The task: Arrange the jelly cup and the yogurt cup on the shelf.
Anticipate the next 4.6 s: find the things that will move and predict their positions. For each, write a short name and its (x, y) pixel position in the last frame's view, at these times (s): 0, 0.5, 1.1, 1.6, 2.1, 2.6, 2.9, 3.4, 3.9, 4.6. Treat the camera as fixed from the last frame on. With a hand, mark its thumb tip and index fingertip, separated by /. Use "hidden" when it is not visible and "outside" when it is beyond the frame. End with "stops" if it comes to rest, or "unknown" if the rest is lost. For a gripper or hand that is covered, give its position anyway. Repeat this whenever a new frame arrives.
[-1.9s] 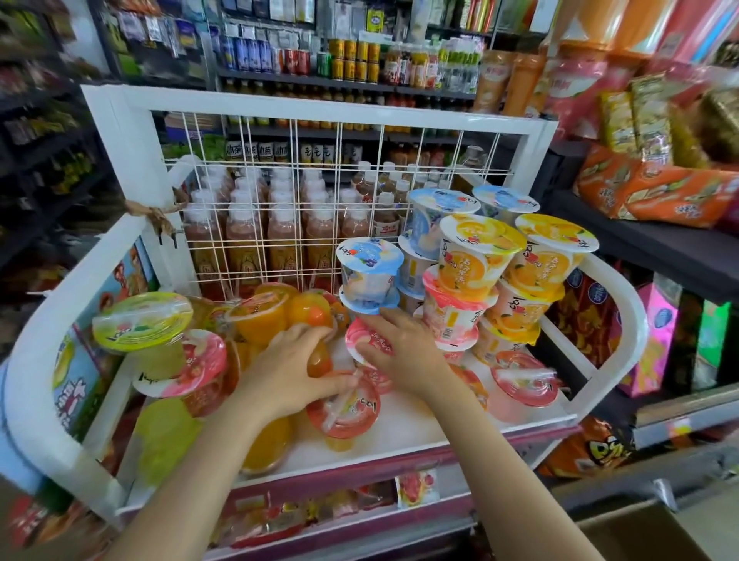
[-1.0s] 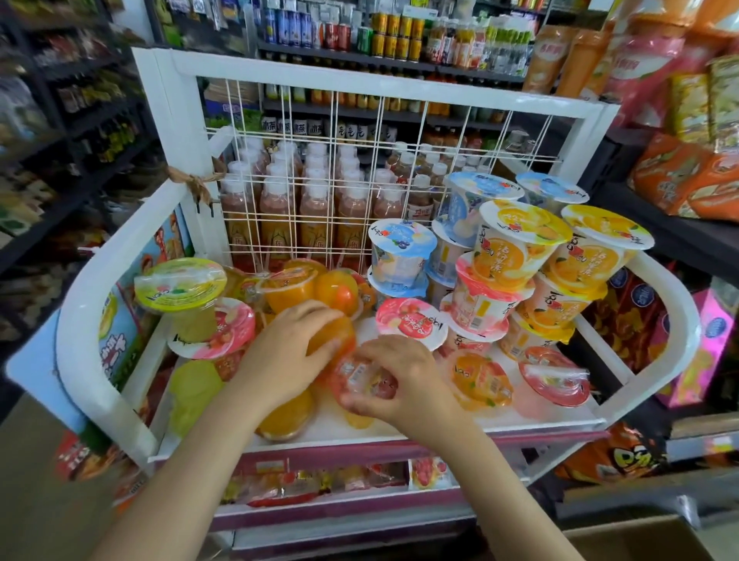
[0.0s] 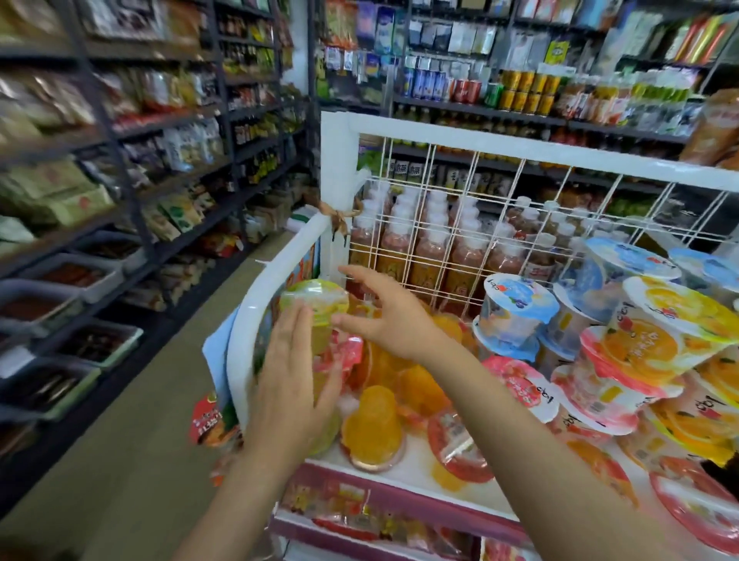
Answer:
green jelly cup: (315, 307) (358, 260) (356, 274) (355, 284) stops
green jelly cup: (326, 428) (326, 428) (326, 428) (309, 413) (310, 412) (321, 410) (327, 409) (338, 407) stops
pink-lidded yogurt cup: (344, 350) (344, 350) (344, 350) (321, 350) (336, 362) (372, 293) (434, 308) (540, 353) (540, 357) (551, 348)
left hand: (338, 351)/(302, 300) (335, 368)/(290, 318) (329, 371)/(305, 335) (311, 386)/(300, 368) (312, 383)/(299, 365) (343, 314)/(322, 304) (414, 273)/(439, 296) (527, 343)/(520, 327) (523, 350)/(517, 337) (536, 349)/(547, 322)
right hand: (331, 321)/(340, 268) (337, 280)/(362, 239) (318, 306)/(320, 281) (302, 355)/(317, 310) (322, 331)/(326, 324) (395, 261)/(400, 263) (471, 305)/(483, 302) (575, 358)/(579, 347) (546, 389)/(561, 360) (549, 386)/(575, 355)

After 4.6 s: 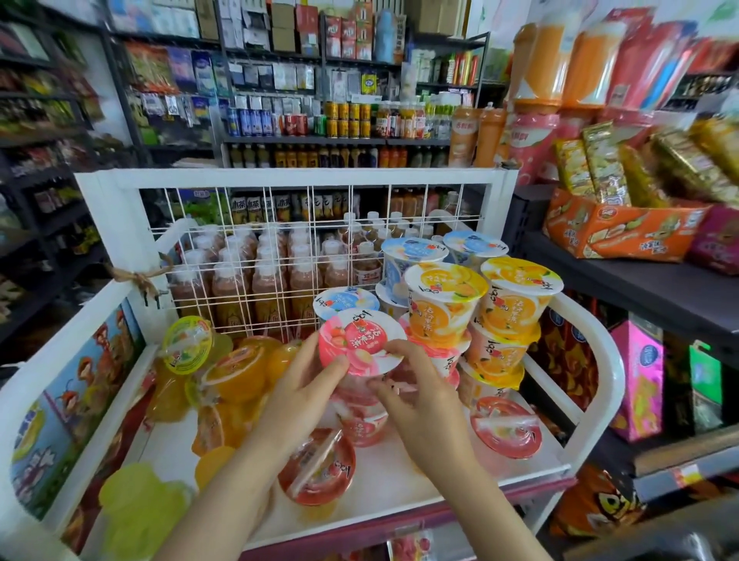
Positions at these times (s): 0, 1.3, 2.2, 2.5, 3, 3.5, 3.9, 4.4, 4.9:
green jelly cup: (141, 509) (141, 509) (141, 509) hidden hidden hidden (130, 508) (122, 505) (127, 511)
red-lidded orange jelly cup: (318, 470) (318, 470) (318, 470) (318, 468) (318, 466) (318, 464) (333, 472) stops
round orange fruit jelly cup: (237, 371) (237, 371) (237, 371) (237, 371) (237, 371) (237, 371) (232, 374) (226, 361) (242, 388)
left hand: (348, 354)/(350, 327) (452, 321)/(427, 293) (321, 323)/(322, 305) (227, 452)/(207, 431) (225, 491)/(205, 454) (224, 505)/(211, 453) (167, 442)/(166, 440) (158, 442)/(154, 455) (155, 445)/(156, 461)
right hand: (371, 382)/(381, 347) (444, 326)/(471, 293) (394, 352)/(398, 348) (262, 474)/(262, 452) (309, 499)/(315, 473) (272, 469)/(289, 438) (208, 373)/(221, 353) (190, 379)/(207, 351) (205, 416)/(236, 378)

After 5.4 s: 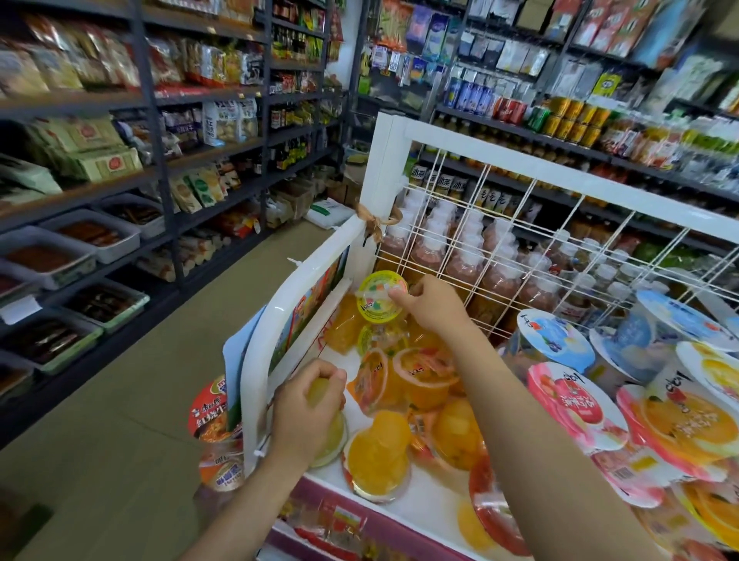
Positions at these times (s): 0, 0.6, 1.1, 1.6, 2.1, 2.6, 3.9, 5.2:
green jelly cup: (382, 297) (383, 295) (346, 339) (350, 359) stops
red-lidded orange jelly cup: (344, 326) (344, 326) (344, 326) (344, 326) (347, 316) (349, 319) (357, 308) (363, 302)
left hand: (344, 371)/(342, 387) (341, 371)/(342, 387) (348, 385)/(332, 350) (368, 359)/(360, 334) (363, 341)/(361, 333) stops
right hand: (387, 286)/(413, 300) (387, 286)/(412, 301) (356, 320)/(365, 338) (359, 311)/(361, 312) (351, 310)/(369, 309) (346, 304)/(369, 303) (340, 327)/(353, 286) (346, 310)/(384, 319)

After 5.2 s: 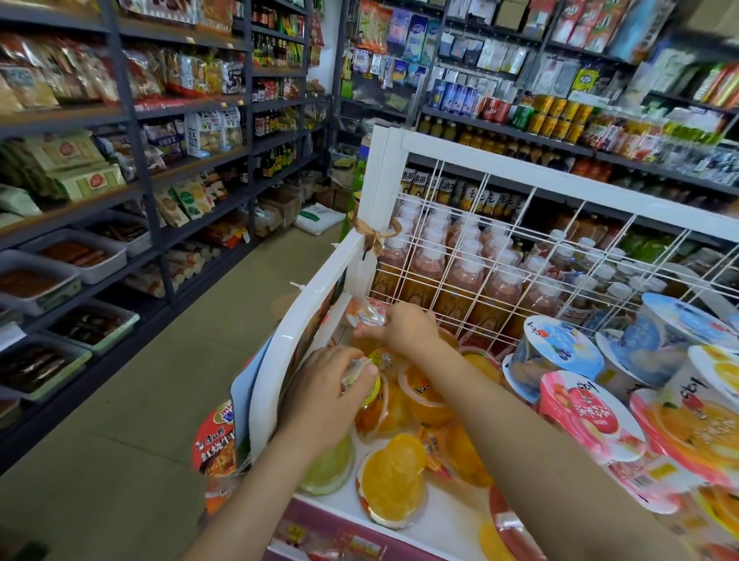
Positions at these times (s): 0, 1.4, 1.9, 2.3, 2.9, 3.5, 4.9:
green jelly cup: (361, 381) (360, 375) (363, 380) (365, 385) (359, 384) (362, 360) (346, 363)
green jelly cup: (326, 463) (326, 463) (326, 463) (326, 463) (326, 463) (326, 463) (336, 429)
green jelly cup: hidden (419, 317) (400, 363) (412, 365) (416, 336) (384, 287) (376, 290)
left hand: (369, 363)/(367, 351) (385, 370)/(370, 334) (417, 391)/(399, 342) (399, 405)/(383, 339) (374, 404)/(361, 342) (375, 375)/(361, 320) (352, 398)/(337, 358)
right hand: (350, 326)/(388, 333) (440, 288)/(427, 297) (405, 335)/(407, 335) (395, 364)/(414, 324) (402, 330)/(425, 296) (365, 292)/(400, 257) (348, 382)/(355, 326)

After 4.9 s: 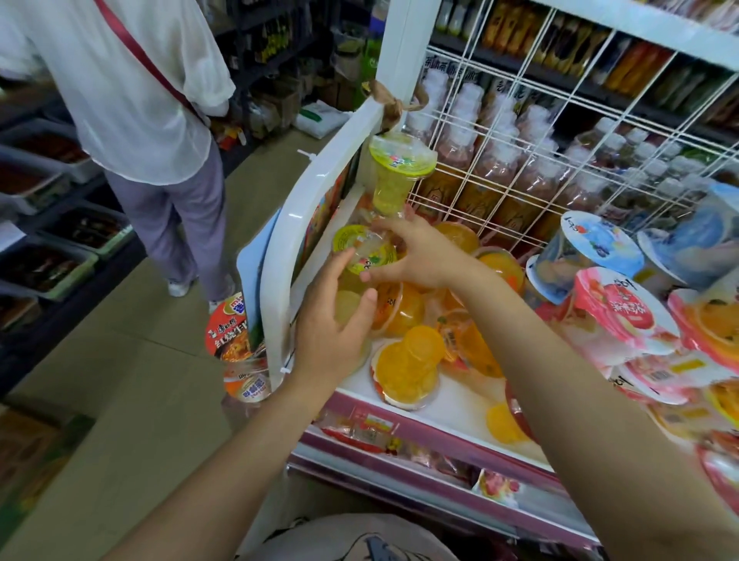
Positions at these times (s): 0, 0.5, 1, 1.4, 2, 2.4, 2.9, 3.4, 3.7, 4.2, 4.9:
green jelly cup: (350, 320) (348, 319) (349, 320) (350, 324) (393, 276) (382, 298) (357, 309) (351, 313) (352, 310) (360, 311) (372, 313)
red-lidded orange jelly cup: (409, 365) (409, 365) (409, 365) (409, 365) (409, 365) (409, 365) (409, 365) (406, 367) (427, 357) (443, 301) (394, 210)
left hand: (368, 289)/(351, 248) (365, 290)/(351, 250) (374, 302)/(351, 260) (373, 322)/(351, 291) (360, 232)/(367, 232) (367, 300)/(368, 258) (350, 321)/(340, 277) (373, 351)/(335, 281) (363, 324)/(350, 292) (419, 289)/(409, 238) (384, 305)/(367, 276)
right hand: (363, 275)/(370, 217) (358, 275)/(372, 219) (357, 284)/(378, 223) (401, 308)/(415, 310) (405, 325)/(411, 258) (370, 339)/(384, 257) (363, 340)/(368, 275) (391, 374)/(402, 326) (417, 342)/(437, 310) (436, 328)/(448, 284) (372, 237)/(409, 196)

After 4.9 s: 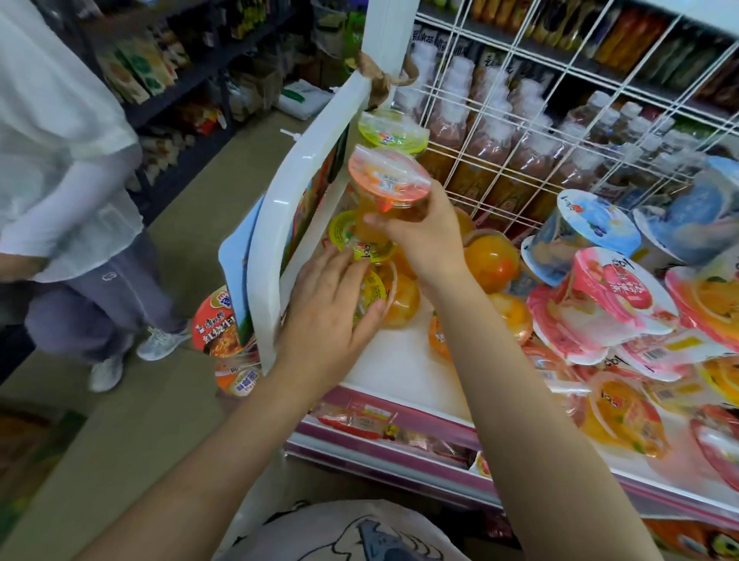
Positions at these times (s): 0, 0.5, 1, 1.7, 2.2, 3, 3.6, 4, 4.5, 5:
red-lidded orange jelly cup: (554, 387) (554, 387) (554, 387) (554, 387) (549, 399) (569, 348) (387, 255) (364, 253) (362, 254) (359, 249)
round orange fruit jelly cup: (506, 319) (506, 319) (506, 319) (506, 319) (503, 329) (501, 330) (500, 330) (500, 330) (500, 330) (463, 339)
left hand: (378, 294)/(360, 263) (378, 294)/(359, 265) (376, 294)/(367, 260) (375, 293)/(366, 263) (495, 365)/(497, 311) (528, 381)/(515, 309) (370, 315)/(332, 242) (353, 315)/(323, 256) (355, 316)/(330, 262) (368, 341)/(337, 288)
right hand: (363, 223)/(401, 178) (366, 233)/(395, 194) (385, 328)/(392, 285) (395, 324)/(418, 282) (517, 378)/(537, 347) (530, 356)/(570, 283) (358, 281)/(406, 220) (350, 299)/(367, 261) (346, 297)/(367, 257) (434, 296)/(448, 260)

